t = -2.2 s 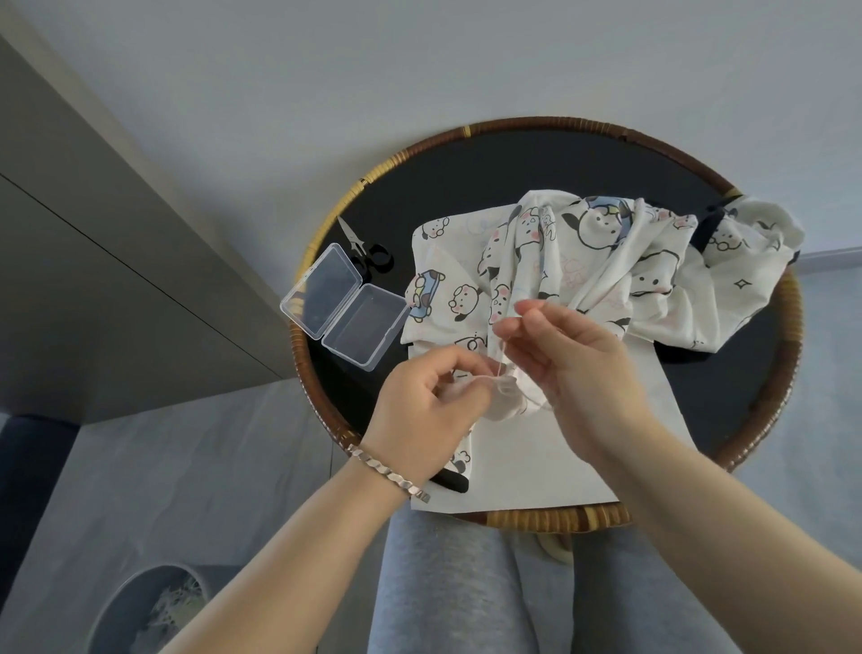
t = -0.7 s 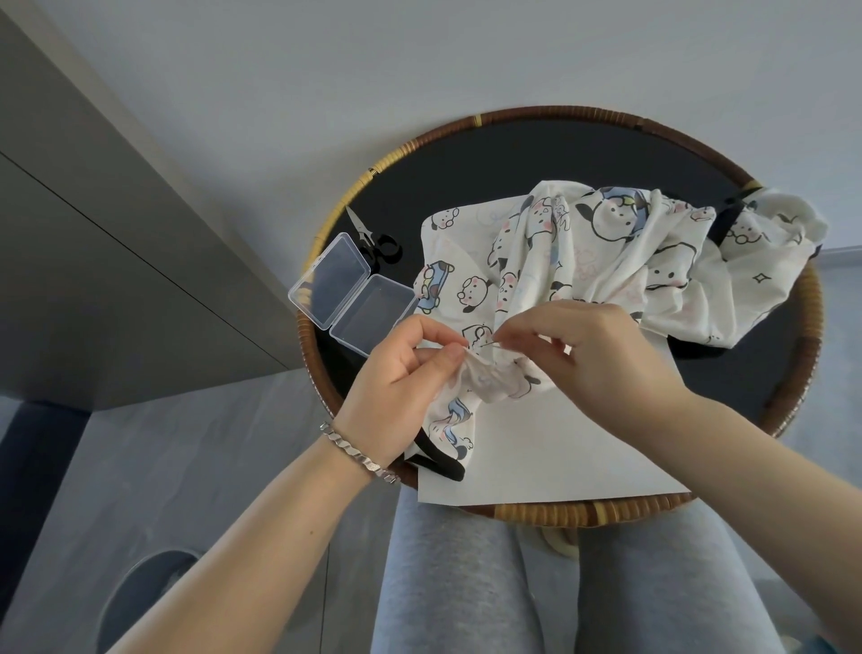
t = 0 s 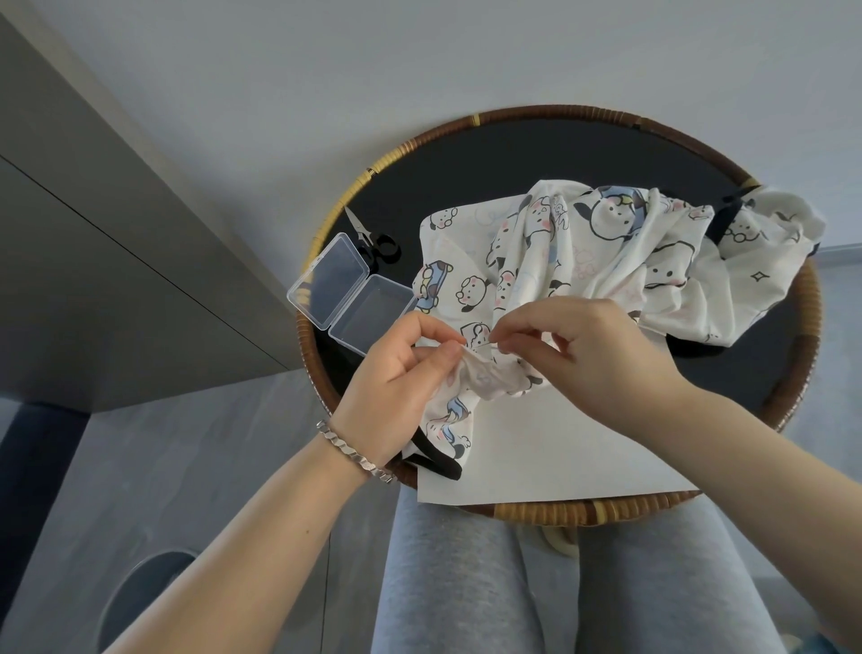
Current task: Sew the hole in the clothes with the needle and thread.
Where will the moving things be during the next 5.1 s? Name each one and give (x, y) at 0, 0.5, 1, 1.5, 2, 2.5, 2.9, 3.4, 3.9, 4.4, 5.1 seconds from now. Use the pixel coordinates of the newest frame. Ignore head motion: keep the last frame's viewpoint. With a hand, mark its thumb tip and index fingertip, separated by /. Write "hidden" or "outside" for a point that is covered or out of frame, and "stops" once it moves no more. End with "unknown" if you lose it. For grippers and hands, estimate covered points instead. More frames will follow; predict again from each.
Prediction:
sewing needle with white thread: (488, 345) (485, 349) (474, 357) (479, 347) (510, 311) (534, 319) (473, 358) (472, 359) (470, 365) (476, 365) (534, 300)
left hand: (460, 344)/(465, 348) (458, 344)/(467, 351) (468, 354)/(476, 359) (486, 339)/(490, 347) (459, 333)/(465, 346) (429, 327)/(432, 340) (459, 337)/(458, 341) (459, 337)/(456, 347) (465, 355)/(466, 365) (471, 356)/(468, 365) (495, 360)/(497, 367)
right hand: (501, 336)/(487, 342) (494, 336)/(482, 344) (487, 347)/(465, 356) (482, 351)/(466, 337) (523, 312)/(498, 308) (551, 324)/(523, 315) (480, 367)/(469, 369) (480, 369)/(462, 370) (473, 362)/(465, 378) (480, 383)/(475, 375) (535, 297)/(526, 297)

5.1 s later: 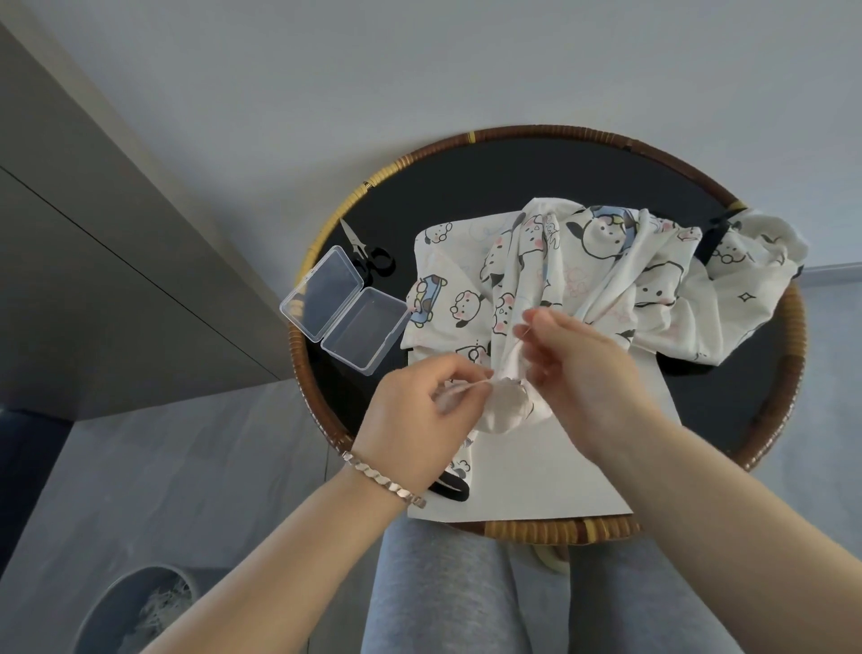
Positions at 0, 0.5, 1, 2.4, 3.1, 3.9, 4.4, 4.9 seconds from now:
sewing needle with white thread: (527, 317) (544, 294) (486, 348) (480, 357) (493, 346) (554, 341) (473, 385) (471, 391)
left hand: (487, 376)/(489, 384) (475, 376)/(479, 385) (448, 357)/(451, 366) (473, 355)/(475, 364) (497, 351)/(497, 363) (437, 341)/(433, 350) (459, 360)/(464, 363) (460, 364)/(461, 370)
right hand: (528, 314)/(518, 314) (559, 294)/(535, 296) (511, 343)/(475, 344) (487, 367)/(467, 378) (495, 343)/(490, 340) (564, 345)/(551, 341) (472, 391)/(470, 398) (473, 396)/(471, 405)

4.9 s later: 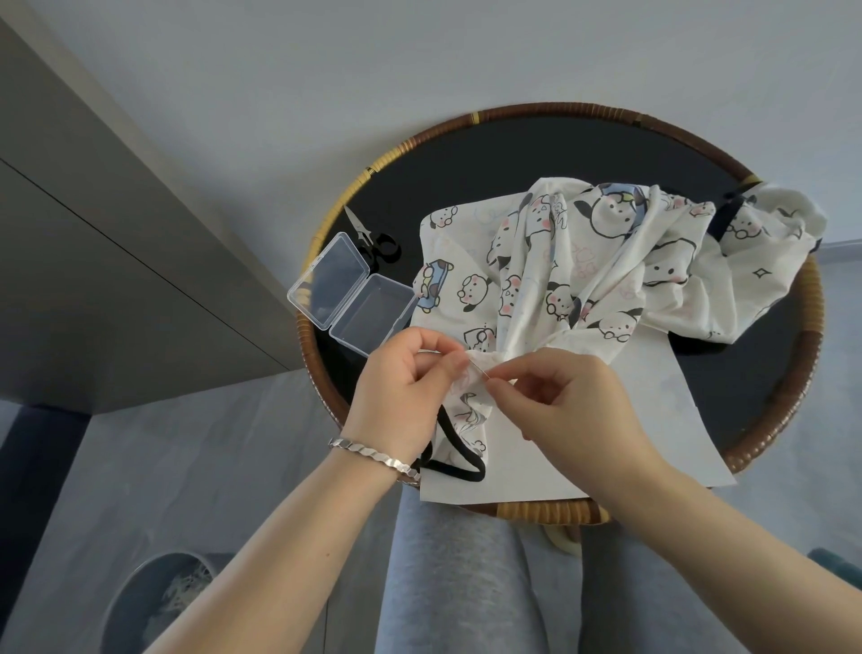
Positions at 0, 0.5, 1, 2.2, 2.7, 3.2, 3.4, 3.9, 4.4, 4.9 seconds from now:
sewing needle with white thread: (481, 372) (476, 360) (482, 367) (505, 340) (515, 360) (512, 355) (512, 355) (516, 355) (515, 357) (514, 369)
left hand: (469, 347)/(471, 352) (472, 351)/(480, 359) (483, 365)/(485, 368) (470, 357)/(477, 360) (416, 366)/(429, 357) (455, 363)/(454, 350) (454, 367)/(447, 365) (446, 372)/(430, 391) (437, 364)/(448, 336) (466, 363)/(480, 356)
right hand: (483, 378)/(481, 386) (473, 366)/(462, 370) (479, 378)/(479, 358) (501, 340)/(502, 341) (486, 367)/(518, 376) (487, 367)/(519, 380) (485, 368)/(511, 377) (491, 368)/(513, 377) (493, 369)/(519, 378) (497, 383)/(523, 382)

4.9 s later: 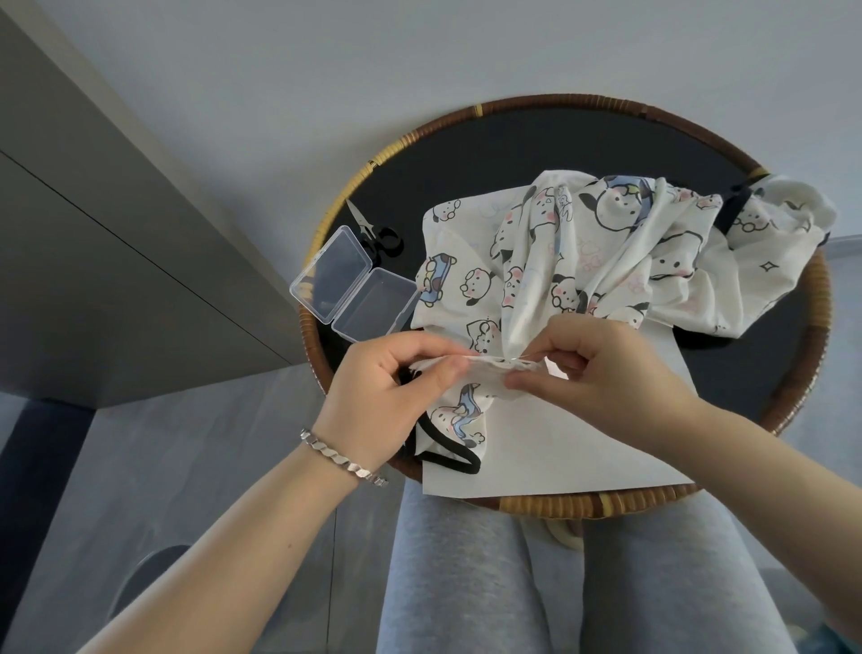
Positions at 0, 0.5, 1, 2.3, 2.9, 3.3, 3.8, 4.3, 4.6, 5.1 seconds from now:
sewing needle with white thread: (517, 363) (505, 355) (495, 357) (499, 342) (516, 328) (529, 317) (568, 295) (483, 350) (485, 352) (489, 342)
left hand: (469, 357)/(483, 349) (475, 370)/(477, 361) (464, 359)/(470, 356) (505, 352)/(508, 355) (499, 334)/(498, 342) (468, 325)/(471, 343) (466, 316)/(472, 323) (454, 319)/(461, 324) (451, 314)/(458, 321) (480, 338)/(493, 344)
right hand: (500, 377)/(526, 376) (517, 342)/(497, 356) (508, 342)/(487, 356) (512, 342)/(479, 333) (522, 330)/(513, 323) (546, 316)/(520, 311) (588, 288)/(559, 285) (487, 353)/(476, 361) (491, 358)/(483, 364) (487, 342)/(479, 354)

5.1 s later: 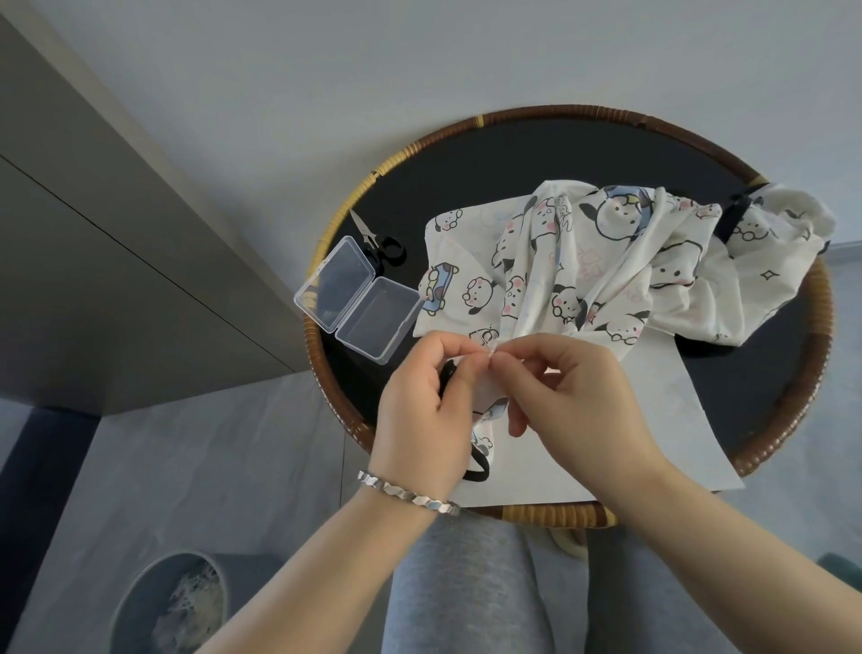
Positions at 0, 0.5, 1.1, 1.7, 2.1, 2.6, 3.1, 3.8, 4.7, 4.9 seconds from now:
sewing needle with white thread: (490, 352) (503, 357) (521, 313) (560, 281) (505, 311) (480, 332) (484, 338) (510, 313) (525, 335) (490, 363)
left hand: (481, 348)/(495, 354) (492, 364)/(506, 353) (510, 339)/(515, 350) (458, 338)/(469, 349) (468, 334)/(481, 334) (463, 330)/(476, 336) (484, 330)/(492, 344) (499, 333)/(498, 341) (464, 327)/(468, 330) (463, 328)/(467, 335)
right hand: (489, 352)/(481, 364) (495, 367)/(492, 348) (529, 310)/(520, 305) (569, 282)/(555, 279) (518, 310)/(494, 307) (500, 326)/(472, 328) (491, 340)/(476, 348) (513, 319)/(510, 309) (535, 343)/(515, 336) (495, 367)/(486, 379)

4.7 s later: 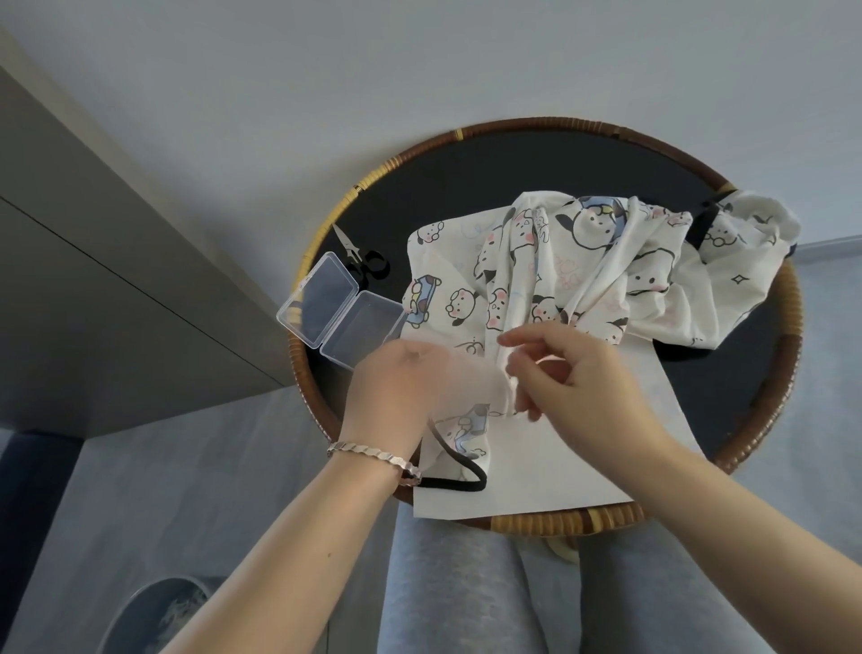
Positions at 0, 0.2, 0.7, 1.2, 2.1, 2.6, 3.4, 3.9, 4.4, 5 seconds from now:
sewing needle with white thread: (504, 347) (471, 376) (468, 375) (466, 367) (500, 353) (562, 274) (467, 355) (468, 356) (461, 360) (492, 333)
left hand: (445, 340)/(449, 344) (444, 342)/(448, 348) (443, 345)/(448, 353) (460, 364)/(470, 374) (480, 372)/(495, 379) (450, 356)/(456, 354) (443, 351)/(461, 354) (445, 353)/(463, 354) (458, 360)/(463, 361) (465, 357)/(468, 357)
right hand: (515, 354)/(494, 348) (476, 380)/(467, 392) (473, 380)/(466, 393) (467, 372)/(458, 384) (498, 344)/(492, 353) (553, 285)/(545, 287) (484, 349)/(462, 359) (488, 353)/(463, 360) (464, 365)/(453, 378) (496, 326)/(491, 331)

